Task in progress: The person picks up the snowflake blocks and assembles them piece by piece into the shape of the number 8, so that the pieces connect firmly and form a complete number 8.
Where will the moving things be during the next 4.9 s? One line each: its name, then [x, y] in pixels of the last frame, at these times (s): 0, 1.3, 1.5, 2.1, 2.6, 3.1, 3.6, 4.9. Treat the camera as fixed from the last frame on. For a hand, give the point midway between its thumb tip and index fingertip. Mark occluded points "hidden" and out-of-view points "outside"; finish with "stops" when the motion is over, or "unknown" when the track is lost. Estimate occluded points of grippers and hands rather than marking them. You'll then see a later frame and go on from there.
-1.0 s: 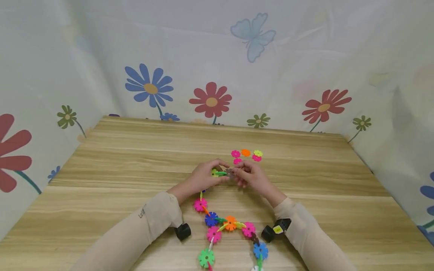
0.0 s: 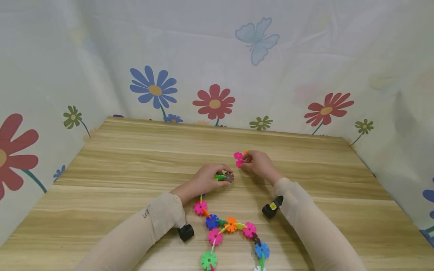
pink snowflake block: [239, 163] [243, 164] [244, 166] [240, 177] [236, 179] [234, 178] [233, 177] [230, 181]
right hand: [237, 162] [240, 163] [240, 165] [237, 177] [233, 181] [231, 180] [229, 179] [249, 161]

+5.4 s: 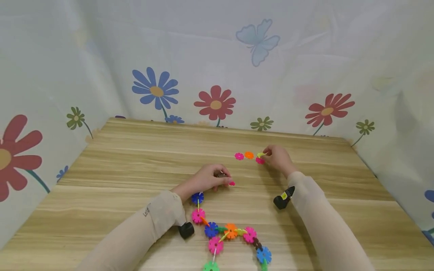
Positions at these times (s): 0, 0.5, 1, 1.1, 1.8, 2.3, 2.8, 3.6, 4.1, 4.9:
yellow snowflake block: [260, 155] [261, 154] [262, 152] [261, 153] [247, 175] [239, 183] [237, 182] [234, 182] stops
right hand: [257, 155] [257, 154] [258, 152] [257, 153] [245, 174] [237, 182] [235, 181] [239, 175] [250, 160] [255, 158]

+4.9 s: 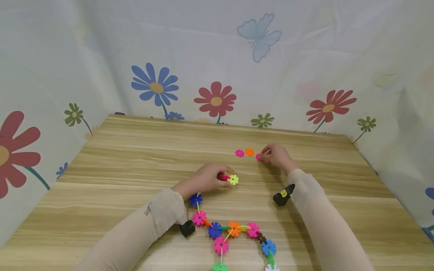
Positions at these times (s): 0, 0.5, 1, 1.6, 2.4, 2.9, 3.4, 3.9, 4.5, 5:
multicolored snowflake block chain: [224, 229] [224, 229] [225, 229] [225, 227] [223, 229] [222, 231] [222, 227] [230, 216] stops
pink snowflake block: [225, 177] [225, 177] [225, 177] [223, 175] [222, 173] [221, 173] [219, 170] [215, 166] stops
yellow snowflake block: [233, 180] [233, 179] [233, 179] [231, 176] [231, 174] [230, 175] [227, 170] [223, 165] [219, 165] [219, 165]
pink snowflake block: [260, 157] [259, 156] [259, 155] [248, 174] [239, 178] [237, 178] [234, 173] [230, 168] [228, 167] [227, 169]
left hand: [231, 179] [230, 179] [230, 179] [228, 176] [228, 174] [228, 175] [224, 170] [220, 165] [221, 165] [221, 168]
right hand: [256, 155] [255, 156] [256, 154] [245, 175] [237, 182] [234, 182] [229, 178] [229, 171] [228, 168] [239, 152]

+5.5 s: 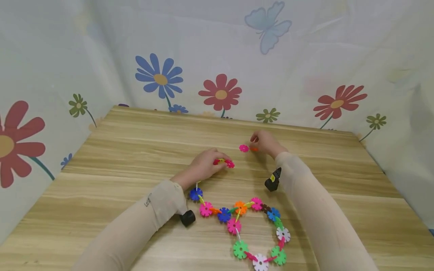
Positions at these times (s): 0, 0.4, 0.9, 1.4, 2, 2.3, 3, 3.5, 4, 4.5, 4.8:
orange snowflake block: [254, 148] [254, 147] [255, 146] [251, 152] [239, 168] [239, 168] [235, 164] stops
right hand: [246, 144] [248, 146] [251, 147] [248, 151] [236, 166] [236, 167] [232, 161] [230, 161] [243, 148] stops

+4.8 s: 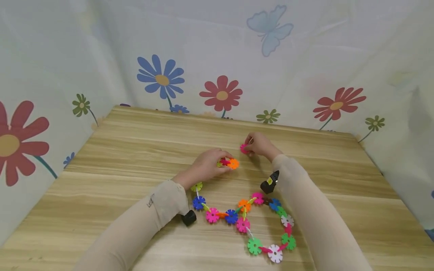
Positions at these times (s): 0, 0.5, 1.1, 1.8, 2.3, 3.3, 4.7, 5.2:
multicolored snowflake block chain: [238, 211] [238, 211] [239, 211] [244, 211] [245, 212] [247, 208] [255, 197] [254, 191]
yellow snowflake block: [220, 163] [219, 163] hidden hidden hidden hidden hidden [215, 183]
orange snowflake block: [233, 163] [232, 163] [232, 163] [231, 163] [229, 164] [229, 163] [226, 165] [225, 169]
pink snowflake block: [245, 149] [242, 151] [241, 166] [238, 167] [236, 167] [237, 168] [237, 170] [235, 172]
right hand: [240, 147] [238, 153] [239, 170] [234, 170] [233, 169] [250, 186] [248, 178] [242, 174]

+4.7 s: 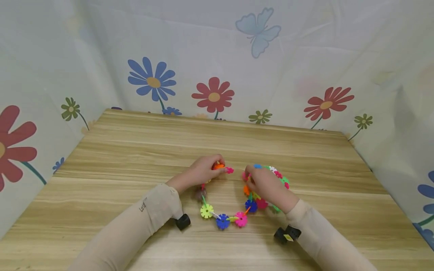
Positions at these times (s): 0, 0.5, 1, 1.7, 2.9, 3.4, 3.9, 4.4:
multicolored snowflake block chain: [248, 197] [247, 191] [242, 189] [237, 186] stops
yellow snowflake block: hidden [208, 184] [206, 192] [211, 201] stops
orange snowflake block: [219, 166] [219, 170] [217, 175] [217, 182] stops
pink snowflake block: [230, 170] [227, 173] [226, 177] [225, 182] stops
left hand: [222, 168] [222, 173] [220, 178] [220, 183] stops
right hand: [241, 179] [235, 174] [229, 174] [223, 174] [228, 181] stops

